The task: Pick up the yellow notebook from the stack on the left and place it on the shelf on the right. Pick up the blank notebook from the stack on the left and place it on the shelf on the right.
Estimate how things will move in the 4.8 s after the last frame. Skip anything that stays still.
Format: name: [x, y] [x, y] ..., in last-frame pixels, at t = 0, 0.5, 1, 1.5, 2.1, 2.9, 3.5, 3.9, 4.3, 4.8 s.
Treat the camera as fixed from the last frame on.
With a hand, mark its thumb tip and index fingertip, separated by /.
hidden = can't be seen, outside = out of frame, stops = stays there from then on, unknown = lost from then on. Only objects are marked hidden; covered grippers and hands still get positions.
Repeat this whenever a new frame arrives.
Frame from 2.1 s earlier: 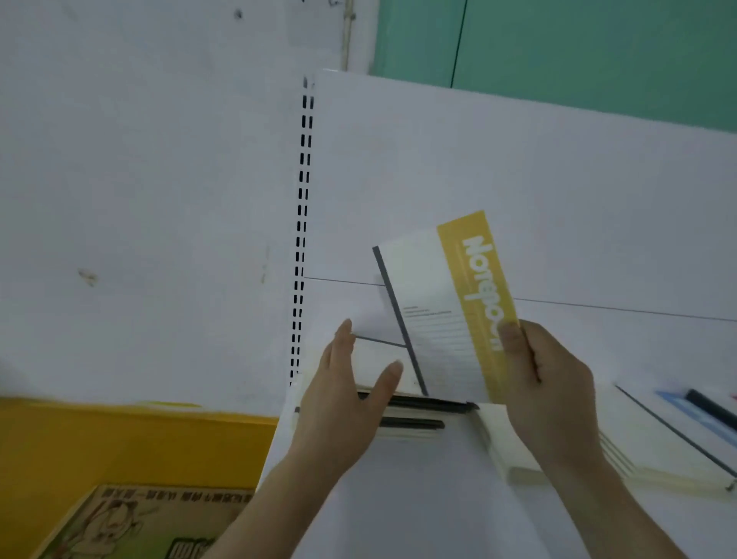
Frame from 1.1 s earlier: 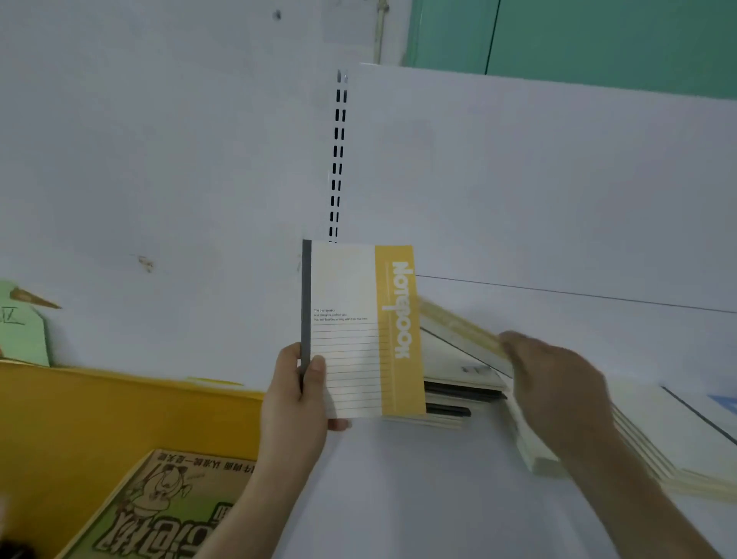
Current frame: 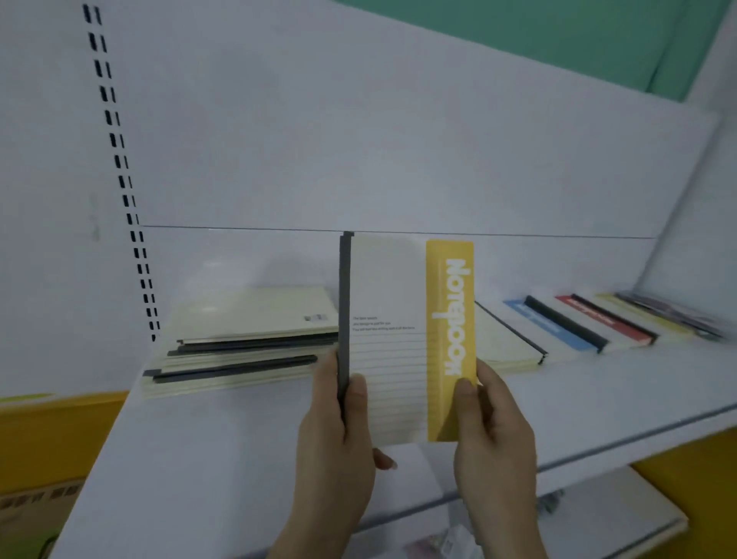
yellow-striped notebook: [408, 339] outside outside outside [690, 305] [717, 301] outside hidden hidden hidden
left hand: [357, 377]/[358, 340] [650, 396]/[633, 344] [724, 364]/[715, 320] outside/[689, 290] [668, 334]/[635, 330] [682, 328]/[648, 301] [678, 360]/[634, 341] [611, 442]/[552, 401] [406, 409]/[355, 372] [265, 344]/[235, 305]
right hand: [467, 380]/[458, 354] outside outside [736, 352]/[734, 327] [685, 330]/[664, 325] [699, 324]/[663, 303] [724, 368]/[641, 337] [665, 454]/[567, 381] [426, 394]/[396, 338] [287, 335]/[293, 293]

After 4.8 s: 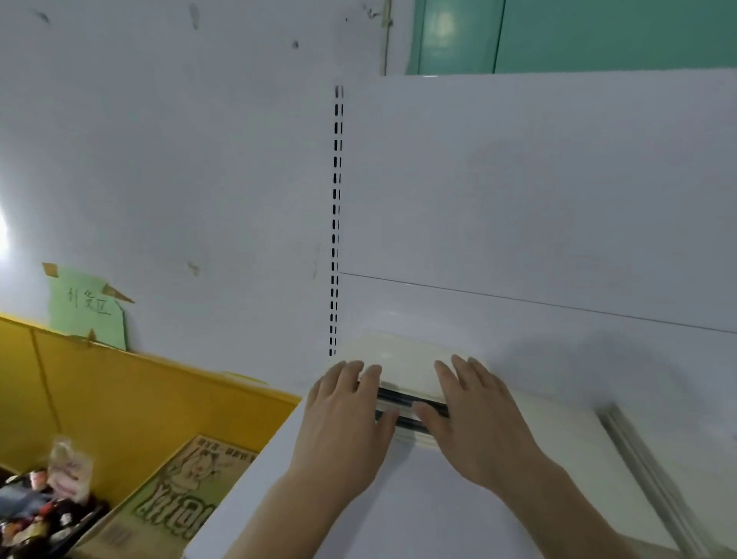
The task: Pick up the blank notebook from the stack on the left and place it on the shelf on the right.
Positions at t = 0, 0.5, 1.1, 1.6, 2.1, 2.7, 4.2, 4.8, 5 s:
blank cream notebook: [405, 363] [414, 362] [437, 324] [350, 320] [343, 300] [381, 305] hidden hidden hidden
blank cream notebook: hidden hidden hidden [429, 365] [431, 364] [448, 339] [576, 453] stops
left hand: [394, 397]/[378, 351] [372, 359]/[351, 304] [380, 329]/[380, 334] [303, 332]/[304, 327] [301, 313]/[301, 305] [343, 321]/[348, 321] [593, 484]/[519, 409] [573, 506]/[518, 416] [568, 501]/[514, 413]
right hand: [419, 396]/[437, 354] [449, 383]/[439, 375] [478, 331]/[453, 353] [409, 395]/[407, 373] [484, 367]/[477, 367] [501, 333]/[485, 325] [609, 469]/[614, 453] [624, 535]/[602, 459] [622, 529]/[602, 450]

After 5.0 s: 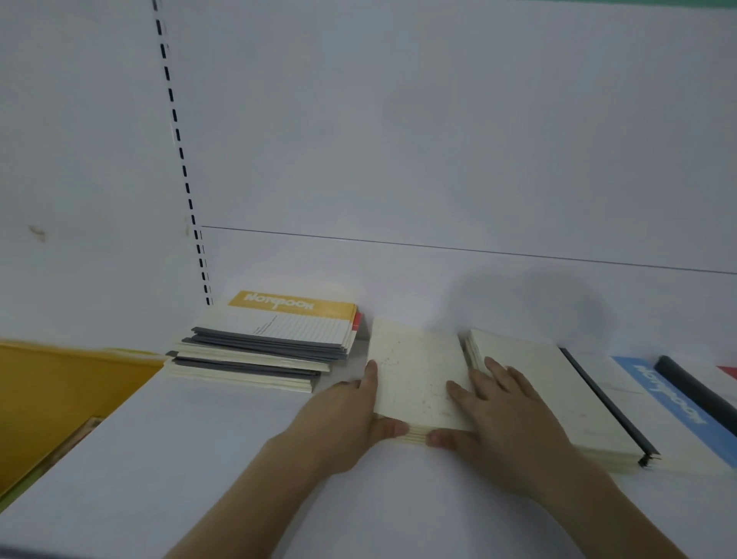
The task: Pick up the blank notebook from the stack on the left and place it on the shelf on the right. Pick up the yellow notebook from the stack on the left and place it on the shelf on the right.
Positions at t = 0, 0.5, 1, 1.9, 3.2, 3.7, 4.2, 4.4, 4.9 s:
yellow-striped notebook: [281, 319] [281, 319] [265, 315] [192, 325] [233, 245] hidden hidden hidden hidden
yellow-striped notebook: hidden hidden hidden [246, 321] [160, 322] [326, 382] outside outside outside
left hand: [406, 418]/[373, 350] [300, 356]/[288, 359] [225, 355]/[220, 314] [126, 329]/[133, 303] [192, 330]/[187, 290] [322, 368]/[338, 344] outside outside outside
right hand: [434, 432]/[444, 371] [333, 359]/[347, 324] [303, 342]/[304, 353] [283, 342]/[303, 359] [246, 377]/[316, 322] [348, 519]/[445, 411] outside outside outside

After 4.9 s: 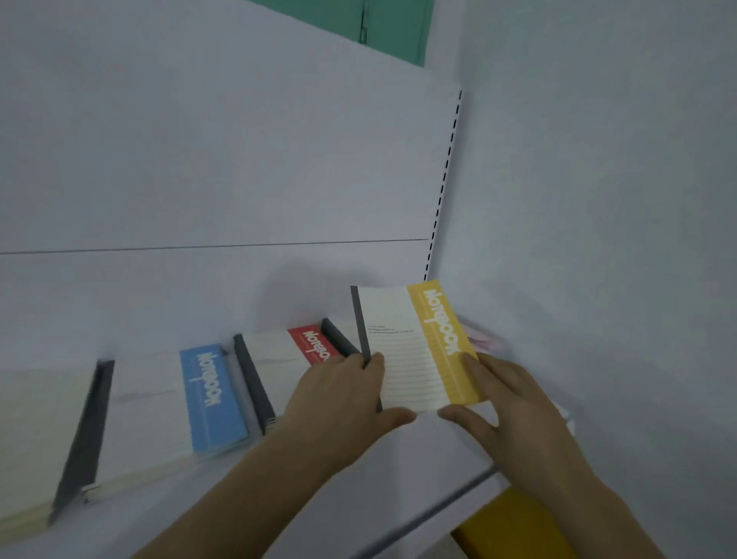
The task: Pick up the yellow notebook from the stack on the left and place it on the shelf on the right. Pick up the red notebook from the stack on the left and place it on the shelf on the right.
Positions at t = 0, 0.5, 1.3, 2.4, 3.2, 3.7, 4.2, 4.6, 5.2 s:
yellow-striped notebook: [415, 348] [395, 343] stops
left hand: [416, 403]/[384, 351] [410, 370]/[373, 363] [405, 376]/[369, 367] outside unknown
right hand: [446, 410]/[463, 359] [427, 367]/[422, 344] [425, 371]/[419, 354] outside unknown

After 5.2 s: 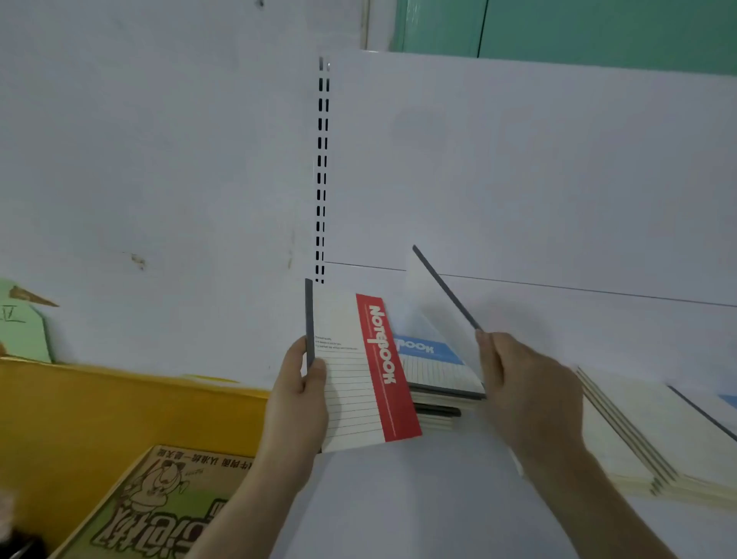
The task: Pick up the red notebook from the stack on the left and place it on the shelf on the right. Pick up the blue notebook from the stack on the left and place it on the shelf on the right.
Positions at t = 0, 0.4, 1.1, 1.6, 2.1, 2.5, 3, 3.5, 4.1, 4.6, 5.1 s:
red-striped notebook: [359, 367] [428, 307] hidden hidden hidden hidden hidden hidden hidden hidden hidden
red-striped notebook: [447, 313] [399, 342] [530, 391] outside outside outside outside outside outside outside outside
left hand: [318, 354]/[319, 330] [369, 344]/[375, 330] [475, 377]/[471, 336] outside outside outside outside outside outside outside outside/[671, 550]
right hand: [492, 333]/[497, 363] [382, 412]/[389, 391] [537, 509]/[594, 405] outside outside outside outside outside outside outside outside

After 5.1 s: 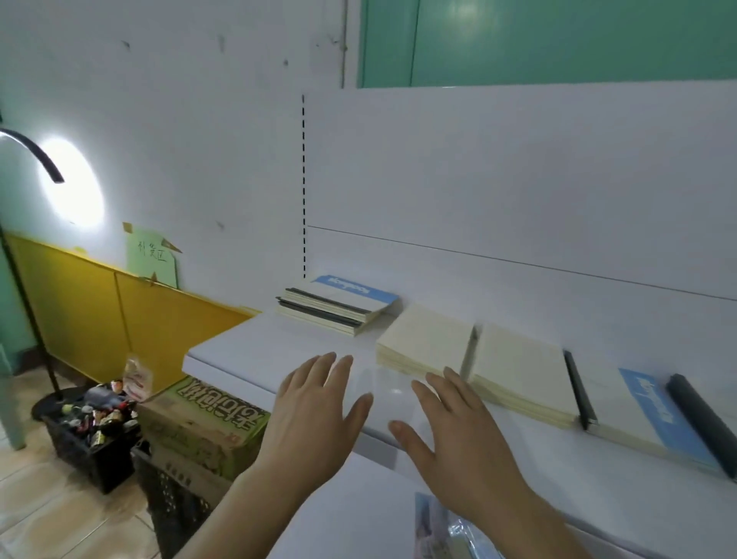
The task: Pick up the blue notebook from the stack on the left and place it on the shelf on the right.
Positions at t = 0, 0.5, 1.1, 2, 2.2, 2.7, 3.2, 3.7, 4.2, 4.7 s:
blue-striped notebook: [348, 294] [348, 294] [348, 294] [324, 299] [315, 295] [318, 261] hidden hidden hidden hidden
blue-striped notebook: hidden hidden hidden [353, 297] [343, 287] [299, 260] [313, 272] [445, 336] [660, 417] [639, 396]
left hand: [370, 387]/[351, 344] [319, 315]/[309, 289] [312, 296]/[312, 282] [268, 274]/[275, 261] [259, 271]/[263, 257] [280, 263]/[283, 246] [301, 279]/[299, 250] [419, 336]/[424, 289] [638, 479]/[621, 380] [637, 438]/[591, 404]
right hand: [400, 420]/[410, 368] [341, 313]/[360, 293] [347, 303]/[352, 315] [343, 322]/[363, 307] [354, 296]/[360, 306] [273, 298]/[293, 287] [280, 317]/[332, 285] [408, 394]/[479, 371] [655, 488]/[728, 481] [651, 426]/[684, 440]

